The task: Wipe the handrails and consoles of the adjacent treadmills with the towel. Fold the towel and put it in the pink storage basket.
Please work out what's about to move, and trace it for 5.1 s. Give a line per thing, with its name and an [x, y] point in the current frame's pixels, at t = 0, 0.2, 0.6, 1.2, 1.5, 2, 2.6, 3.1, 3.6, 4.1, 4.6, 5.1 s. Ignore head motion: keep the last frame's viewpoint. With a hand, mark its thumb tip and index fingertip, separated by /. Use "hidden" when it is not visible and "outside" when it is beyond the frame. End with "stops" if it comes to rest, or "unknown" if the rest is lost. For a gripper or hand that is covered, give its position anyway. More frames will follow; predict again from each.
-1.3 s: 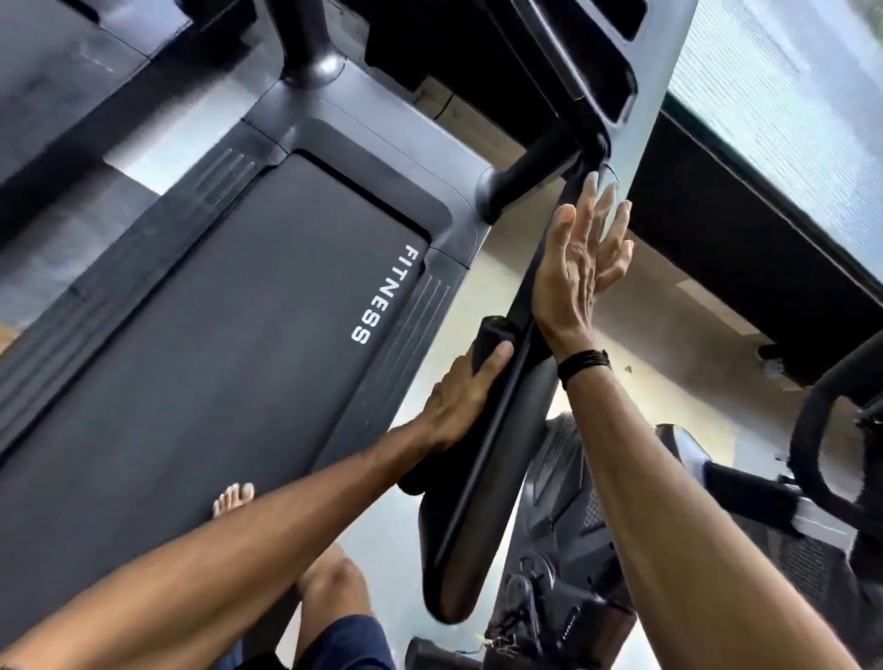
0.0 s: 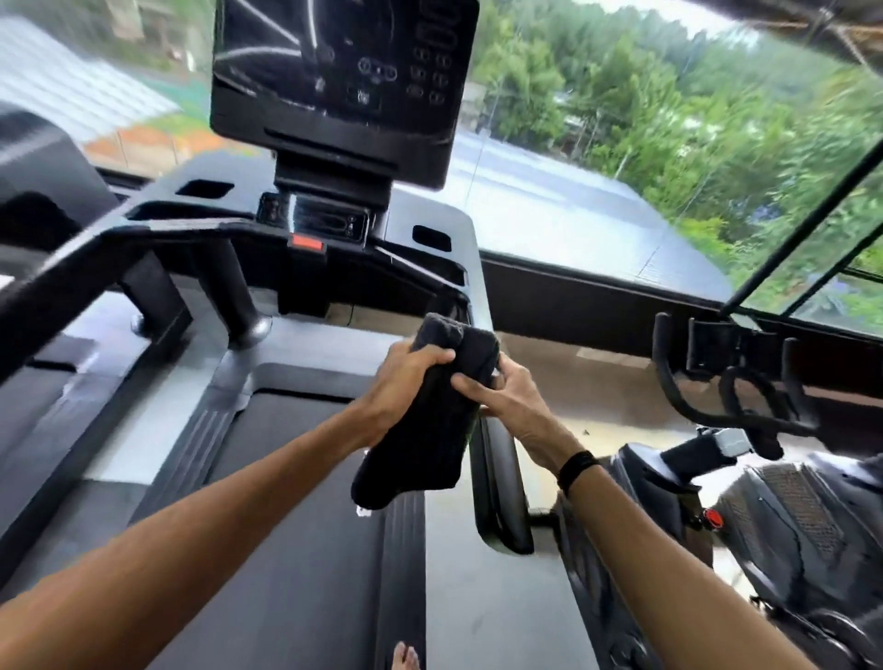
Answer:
dark navy towel: [430, 414] [420, 350] [381, 273] [379, 274] [371, 271] [325, 234] [372, 160] [341, 196] [257, 180] [360, 204] [374, 188] [422, 169]
left hand: [449, 351]/[458, 354] [420, 307]/[430, 281] [333, 207]/[377, 178] [330, 229]/[326, 222] [333, 239]/[321, 229] [292, 196]/[280, 182] [352, 152]/[340, 146] [273, 171]/[256, 177] [243, 165]/[233, 182] [252, 173]/[245, 183] [325, 170]/[329, 168] [444, 140]/[447, 143]
right hand: [451, 374]/[458, 353] [434, 313]/[460, 288] [410, 219]/[433, 220] [399, 237]/[425, 238] [392, 244]/[413, 244] [350, 205]/[361, 204] [388, 129]/[386, 121] [342, 219]/[347, 196] [270, 192]/[260, 176] [359, 209]/[366, 200] [369, 178]/[372, 173] [419, 138]/[433, 147]

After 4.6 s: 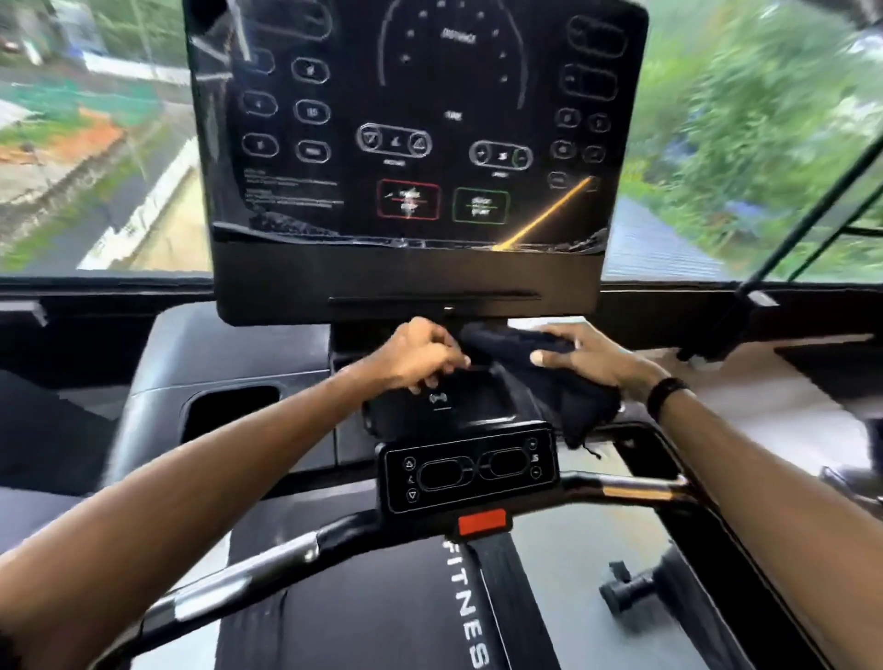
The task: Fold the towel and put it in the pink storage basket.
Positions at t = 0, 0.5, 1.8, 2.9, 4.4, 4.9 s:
dark navy towel: [549, 376] outside hidden hidden hidden hidden
left hand: [466, 369]/[463, 355] outside unknown
right hand: [538, 360]/[527, 341] outside/[880, 425] unknown

